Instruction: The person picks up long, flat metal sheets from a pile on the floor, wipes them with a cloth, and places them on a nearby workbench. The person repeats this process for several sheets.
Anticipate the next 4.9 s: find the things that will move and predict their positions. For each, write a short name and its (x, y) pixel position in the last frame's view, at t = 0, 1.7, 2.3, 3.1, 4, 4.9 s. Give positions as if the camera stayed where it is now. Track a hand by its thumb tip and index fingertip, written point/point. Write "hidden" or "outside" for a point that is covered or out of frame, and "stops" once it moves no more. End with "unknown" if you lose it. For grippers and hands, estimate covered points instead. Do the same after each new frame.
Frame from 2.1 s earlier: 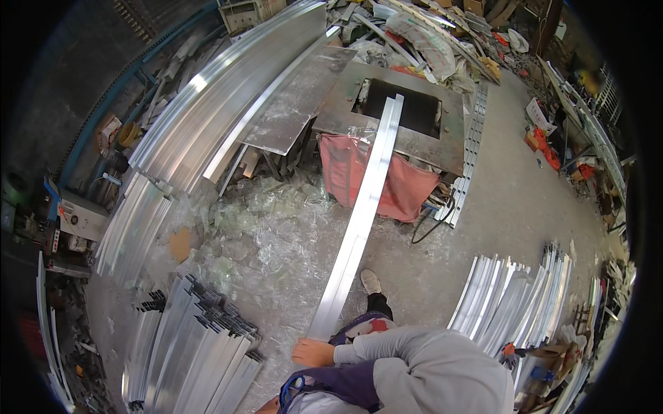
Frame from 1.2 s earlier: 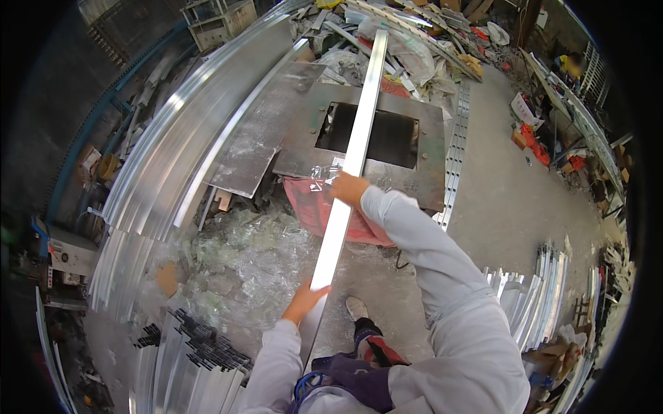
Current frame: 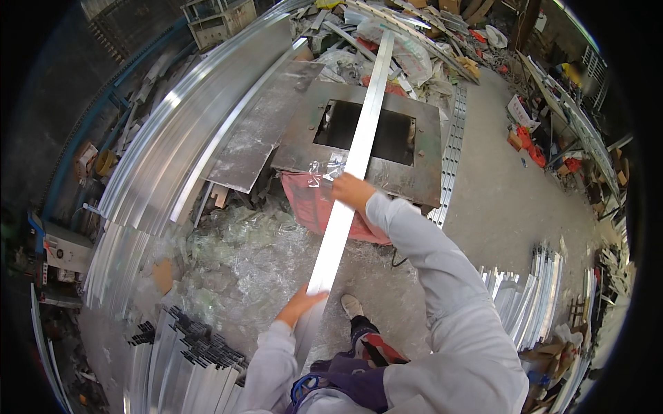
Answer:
pair of long aluminium profiles: (346, 205) (341, 192) (327, 250) (335, 176) (335, 247) (348, 165)
left hand: (327, 293)/(317, 283) (335, 247)/(326, 250) (285, 407)/(284, 402) (333, 210)/(320, 219) (287, 399)/(284, 393) (353, 199)/(340, 199)
right hand: (342, 195)/(337, 193) (341, 176)/(332, 171) (293, 370)/(290, 368) (357, 290)/(360, 276) (296, 344)/(302, 333) (367, 191)/(370, 184)

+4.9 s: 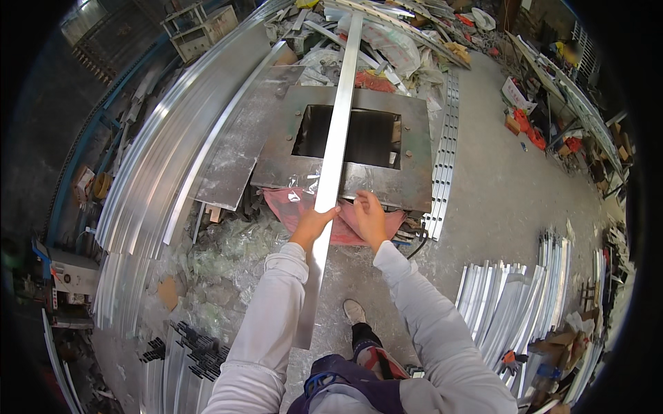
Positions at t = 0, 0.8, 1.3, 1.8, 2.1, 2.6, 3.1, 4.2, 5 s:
pair of long aluminium profiles: (331, 174) (320, 273) (321, 211) (329, 174) (330, 214) (321, 266) (333, 208) (321, 259) (332, 210)
left hand: (339, 211)/(327, 210) outside/(290, 408) (314, 324)/(304, 312) (329, 218)/(320, 216) (311, 333)/(303, 321) (274, 401)/(288, 405) (306, 285)/(300, 287) (300, 404)/(297, 392) (327, 256)/(321, 243)
right hand: (353, 201)/(356, 192) (281, 369)/(276, 356) (328, 312)/(327, 296) (353, 289)/(354, 280) (320, 267)/(334, 258) (303, 354)/(299, 348) (335, 220)/(333, 219) (324, 324)/(314, 320) (330, 174)/(333, 153)

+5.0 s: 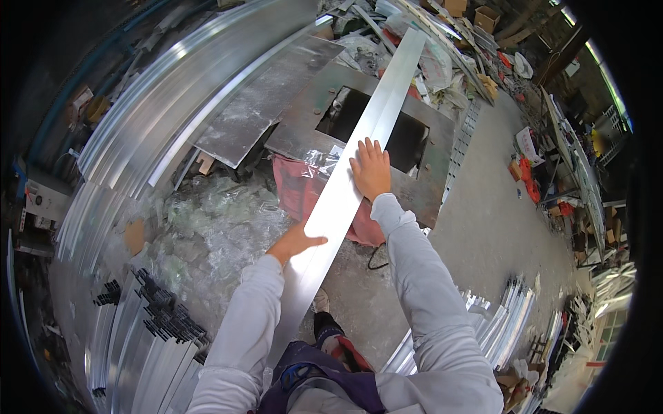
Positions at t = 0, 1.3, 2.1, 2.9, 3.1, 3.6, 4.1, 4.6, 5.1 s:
pair of long aluminium profiles: (341, 197) (348, 191) (329, 228) (279, 274) (250, 224) (229, 157) (231, 140) (234, 144) (219, 143)
left hand: (323, 242)/(319, 226) (325, 256)/(316, 237) (281, 324)/(276, 306) (219, 389)/(218, 375) (213, 374)/(210, 362) (197, 299)/(194, 289) (225, 169)/(221, 162) (169, 228)/(163, 224) (169, 227)/(180, 238)
right hand: (351, 161)/(359, 141) (340, 202)/(344, 178) (309, 230)/(311, 207) (257, 320)/(261, 305) (229, 293)/(236, 278) (224, 212)/(229, 211) (199, 219)/(203, 217) (215, 176)/(220, 176) (210, 197)/(214, 200)

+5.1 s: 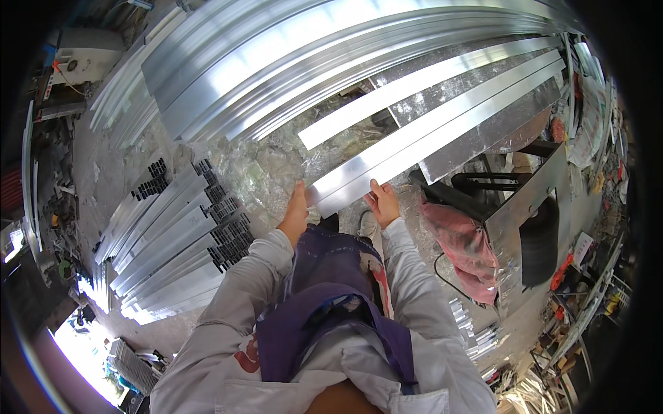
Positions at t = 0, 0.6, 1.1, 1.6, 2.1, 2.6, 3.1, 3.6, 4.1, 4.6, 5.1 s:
pair of long aluminium profiles: (427, 135) (457, 118) stops
long aluminium profile: (416, 81) (416, 81) (444, 79) (421, 159) (443, 281) (422, 336) (442, 331) (476, 283) (424, 345) (426, 344) (484, 289)
left hand: (297, 181)/(300, 188) (336, 157)/(318, 123) (347, 146)/(335, 131) (299, 272)/(275, 241) (314, 327)/(292, 318) (348, 353)/(342, 332) (380, 357)/(376, 336) (444, 323)/(440, 300) (318, 364)/(317, 345) (322, 360)/(319, 344) (451, 320)/(441, 295)
right hand: (374, 180)/(373, 181) (384, 201)/(385, 198) (394, 201)/(392, 199) (481, 115)/(465, 117) (490, 234)/(495, 207) (428, 330)/(452, 316) (446, 322)/(468, 310) (522, 276)/(527, 264) (384, 332)/(381, 329) (387, 333)/(384, 332) (524, 263)/(528, 256)

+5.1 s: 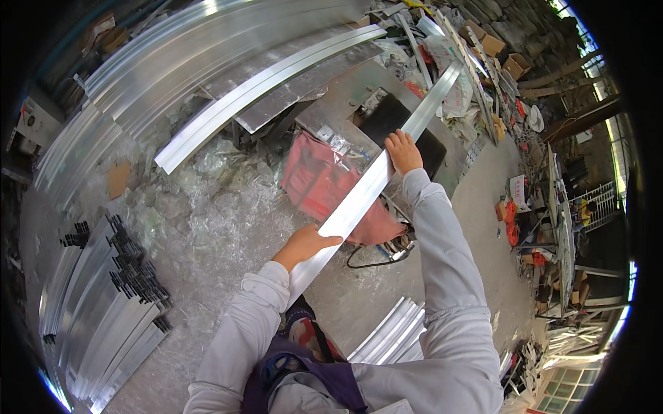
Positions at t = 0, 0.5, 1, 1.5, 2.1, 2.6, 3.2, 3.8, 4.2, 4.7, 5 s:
long aluminium profile: (360, 199) (310, 248) (310, 250) (353, 171) (310, 228) (323, 199) (353, 177) (302, 233) (338, 178) (347, 193) (300, 236)
left hand: (335, 242)/(317, 234) (217, 373)/(213, 362) (211, 363)/(213, 359) (326, 235)/(320, 220) (212, 372)/(207, 355) (230, 340)/(222, 320) (293, 265)/(288, 248) (196, 383)/(189, 374) (272, 289)/(258, 268) (255, 305)/(252, 297) (181, 353)/(188, 358)
right hand: (386, 149)/(384, 141) (256, 314)/(253, 309) (279, 292)/(268, 283) (368, 154)/(363, 142) (235, 323)/(232, 320) (267, 273)/(261, 272) (338, 184)/(335, 176) (227, 360)/(213, 349) (316, 199)/(309, 195) (312, 228)/(307, 224) (228, 329)/(224, 326)

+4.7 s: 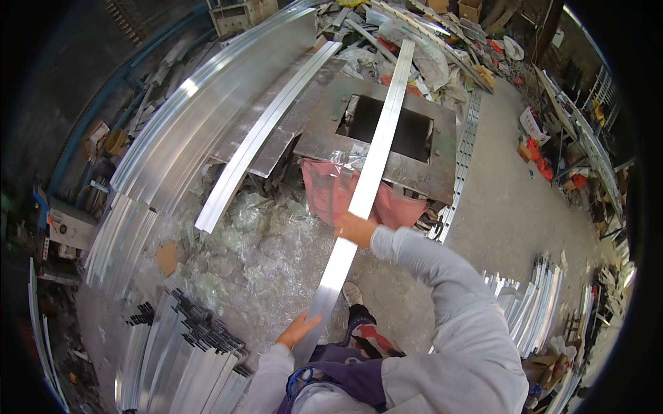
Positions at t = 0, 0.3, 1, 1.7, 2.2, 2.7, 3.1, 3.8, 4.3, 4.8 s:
long aluminium profile: (365, 195) (342, 247) (361, 184) (350, 219) (345, 233) (364, 165) (359, 198) (349, 225) (364, 170) (339, 218)
left hand: (316, 316)/(315, 312) (261, 383)/(271, 388) (325, 295)/(315, 290) (280, 353)/(285, 356) (263, 389)/(267, 389) (348, 222)/(337, 228) (308, 322)/(303, 317) (298, 356)/(294, 354) (349, 211)/(334, 225) (283, 367)/(281, 364)
right hand: (346, 235)/(340, 233) (299, 346)/(294, 344) (349, 208)/(344, 207) (318, 297)/(311, 294) (294, 357)/(287, 356) (362, 172)/(353, 164) (336, 250)/(331, 248) (320, 301)/(313, 300) (366, 151)/(363, 146) (301, 318)/(299, 315)

